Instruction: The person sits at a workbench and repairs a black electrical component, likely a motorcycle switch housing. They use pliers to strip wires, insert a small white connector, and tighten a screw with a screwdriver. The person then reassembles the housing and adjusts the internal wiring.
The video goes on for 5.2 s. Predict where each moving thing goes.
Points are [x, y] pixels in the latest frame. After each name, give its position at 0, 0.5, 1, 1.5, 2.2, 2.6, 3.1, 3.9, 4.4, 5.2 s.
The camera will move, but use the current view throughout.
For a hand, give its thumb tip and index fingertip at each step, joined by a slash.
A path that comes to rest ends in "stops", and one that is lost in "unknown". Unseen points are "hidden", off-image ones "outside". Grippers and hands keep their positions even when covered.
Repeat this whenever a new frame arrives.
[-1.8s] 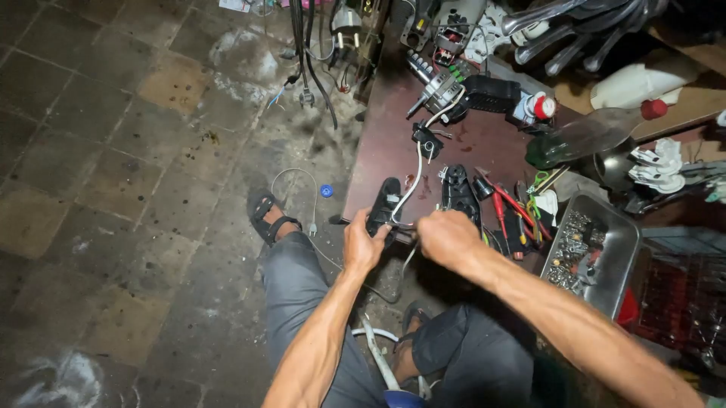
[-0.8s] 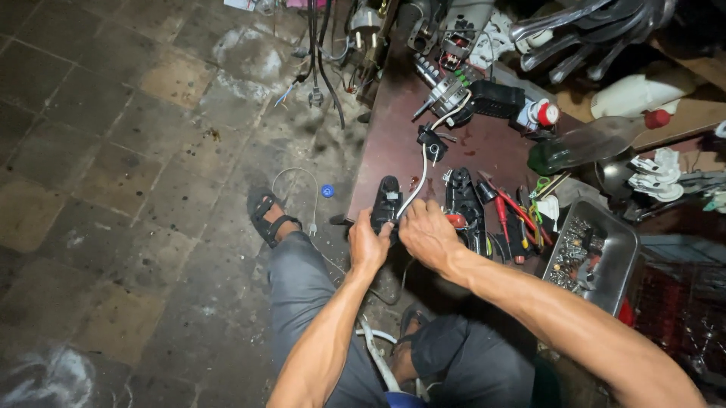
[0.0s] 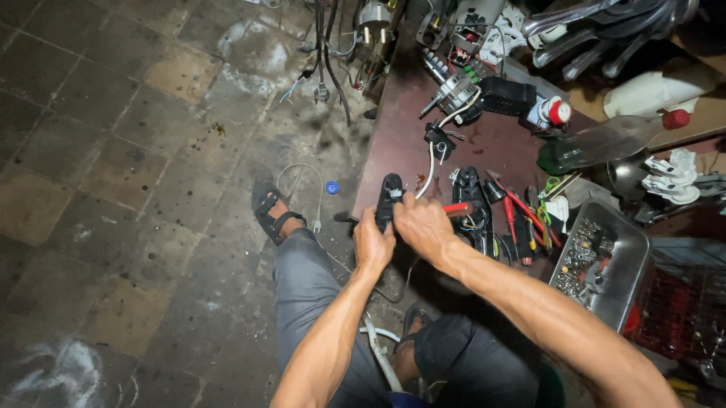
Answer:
black plastic housing half: [388, 204] [388, 204] [388, 203] [390, 201] [388, 215] [393, 231] [398, 218] [399, 210] [405, 212] [402, 207]
red-handled screwdriver: [448, 211] [444, 210] [442, 209] [435, 208] [586, 340] [521, 405] [440, 356] [439, 259] [434, 258] [419, 243]
left hand: [390, 224]/[379, 211] [389, 227]/[380, 211] [394, 217]/[381, 212] [397, 224]/[380, 210] [395, 224]/[380, 213] [402, 241]/[399, 234] [374, 212]/[396, 212] [377, 211]/[388, 211] stops
right hand: [405, 216]/[408, 213] [400, 218]/[401, 217] [398, 222]/[400, 221] [392, 222]/[397, 222] [543, 250]/[538, 256] [566, 351]/[540, 336] [450, 376]/[440, 345] [440, 269]/[432, 257] [439, 259]/[434, 256] [435, 248]/[438, 247]

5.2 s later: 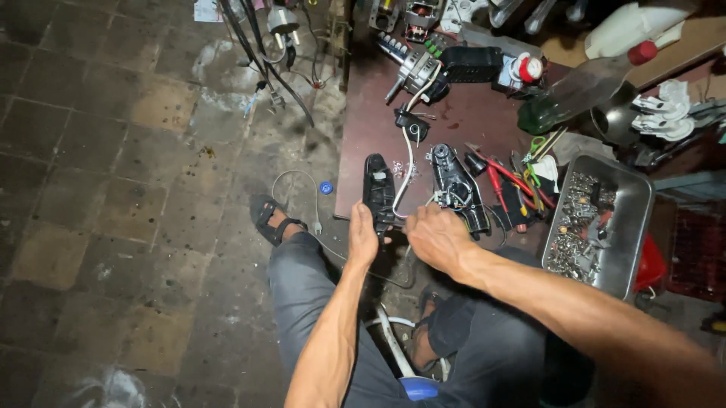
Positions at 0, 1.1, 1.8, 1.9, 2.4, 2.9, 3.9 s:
red-handled screwdriver: [402, 228] [426, 206] [425, 200] [428, 202] [450, 206] [467, 212] [642, 289]
left hand: [358, 205]/[371, 198] [358, 203]/[368, 199] [361, 202]/[367, 199] [361, 201]/[364, 197] [364, 202]/[367, 197] [375, 207]/[366, 202] [375, 207]/[367, 203]
right hand: [417, 230]/[421, 229] [397, 225]/[401, 218] [388, 224]/[387, 223] [389, 225]/[391, 224] [393, 225]/[392, 225] [398, 226]/[397, 226] [567, 231]/[573, 238]

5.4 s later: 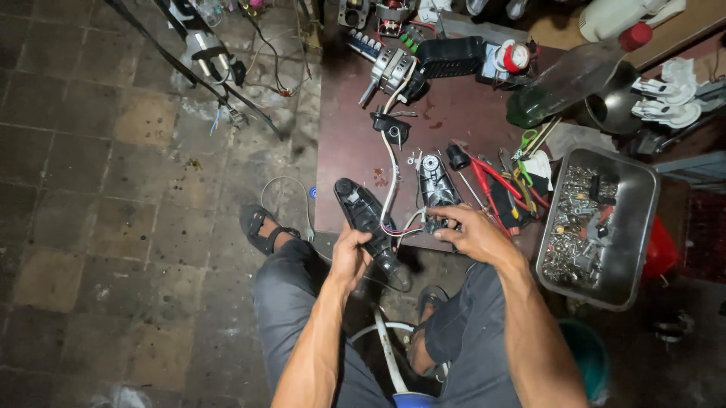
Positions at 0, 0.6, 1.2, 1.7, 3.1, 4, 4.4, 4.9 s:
black plastic housing half: [369, 227] [382, 233] [377, 231] [365, 248] [401, 237] [400, 230] [402, 268] [407, 241]
small round switch with coloured wires: [434, 222] [468, 193] [437, 209] [446, 200] [434, 242] [433, 245] [449, 227] [429, 250]
left hand: [374, 231]/[369, 213] [395, 250]/[389, 232] [395, 258]/[391, 227] [375, 265]/[375, 249] [413, 265]/[410, 240] [406, 258]/[405, 229] [408, 288]/[410, 264] [420, 269]/[416, 246]
right hand: [436, 238]/[428, 212] [471, 199]/[480, 181] [434, 222]/[444, 199] [441, 209]/[461, 196] [427, 252]/[444, 236] [426, 251]/[442, 233] [450, 228]/[459, 222] [428, 255]/[437, 242]

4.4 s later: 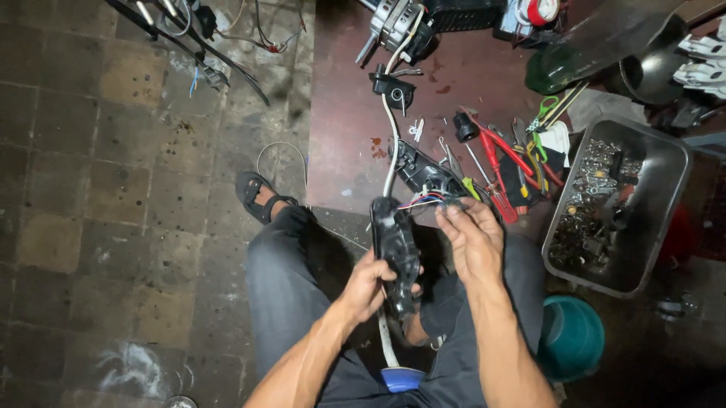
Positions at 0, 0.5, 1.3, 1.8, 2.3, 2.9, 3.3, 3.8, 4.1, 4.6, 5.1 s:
black plastic housing half: [395, 252] [401, 223] [402, 218] [403, 217] [404, 216] [400, 216] stops
small round switch with coloured wires: [450, 205] [426, 229] [426, 231] [415, 232] [408, 230] [401, 224] stops
left hand: [400, 274]/[403, 247] [414, 254]/[411, 228] [403, 249]/[401, 215] [404, 252]/[401, 208] [406, 252]/[401, 200] [407, 232]/[405, 208] [402, 227]/[402, 212] [399, 224]/[398, 211] [400, 225]/[399, 212] [403, 228]/[398, 214] [396, 227]/[393, 218]
right hand: [450, 210]/[460, 202] [424, 237]/[434, 224] [428, 242]/[432, 222] [417, 242]/[422, 225] [409, 239]/[415, 221] [417, 232]/[407, 220] [426, 234]/[430, 223] [419, 237]/[426, 231] [414, 237]/[424, 230] stops

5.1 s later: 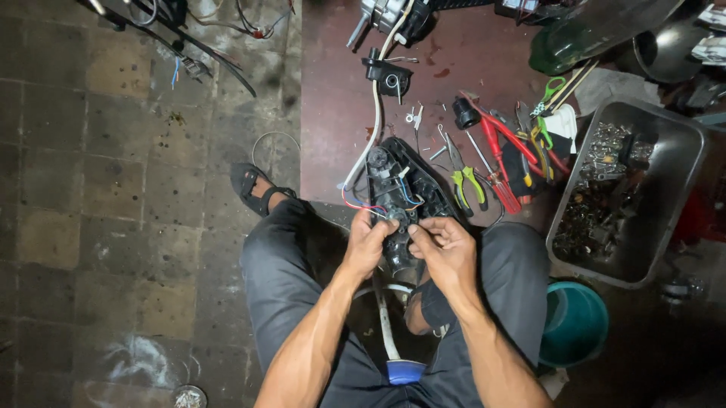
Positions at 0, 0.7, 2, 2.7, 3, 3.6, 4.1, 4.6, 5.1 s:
black plastic housing half: [394, 209] [393, 209] [394, 207] [401, 209] [390, 206] [396, 208] [392, 207] [374, 197] [375, 199]
small round switch with coloured wires: [398, 219] [395, 217] [396, 210] [406, 211] [394, 208] [400, 210] [397, 209] [373, 205] [381, 214]
small metal screw: hidden hidden hidden hidden hidden [644, 224] [645, 235] [468, 235] hidden
left hand: [395, 221]/[391, 212] [397, 226]/[394, 208] [406, 214]/[404, 208] [411, 215]/[408, 208] [401, 215]/[398, 211] [409, 213]/[405, 211] [406, 212]/[402, 210] [379, 212]/[375, 201] [392, 210]/[377, 186]
right hand: [412, 229]/[421, 226] [402, 232]/[404, 212] [609, 217]/[610, 210] [580, 196]/[577, 192] [587, 194]/[587, 189] [650, 222]/[660, 223] [630, 237]/[673, 225] [468, 240]/[470, 231] [383, 215]/[379, 203]

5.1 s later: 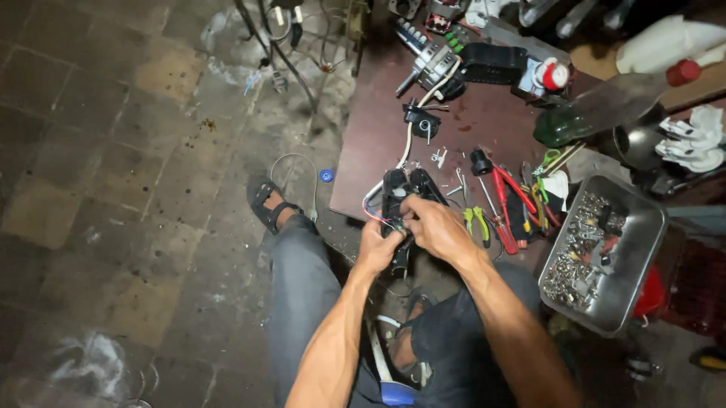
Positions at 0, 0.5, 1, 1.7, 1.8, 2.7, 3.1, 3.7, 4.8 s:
black plastic housing half: [396, 215] [396, 214] [395, 211] [392, 204] [391, 204] [397, 200] [399, 203] [394, 204] [400, 194]
red-handled screwdriver: [497, 220] [497, 220] [497, 220] [497, 220] [497, 220] [497, 220] [497, 220] [497, 220] [517, 226]
small round switch with coloured wires: [399, 230] [399, 227] [398, 227] hidden hidden hidden [404, 222] [398, 218] [399, 210]
left hand: [410, 227]/[399, 205] [407, 229]/[400, 211] [401, 228]/[398, 206] [401, 233]/[399, 209] [396, 233]/[395, 213] [407, 228]/[405, 224] [409, 226]/[410, 215] [404, 224]/[397, 202] [403, 220]/[399, 188]
right hand: [408, 225]/[406, 215] [406, 225]/[413, 204] [404, 221]/[402, 215] [404, 226]/[410, 228] [405, 224]/[408, 226] [403, 224]/[409, 218] [435, 230]/[440, 215] [461, 276]/[466, 271] [509, 227]/[517, 216]

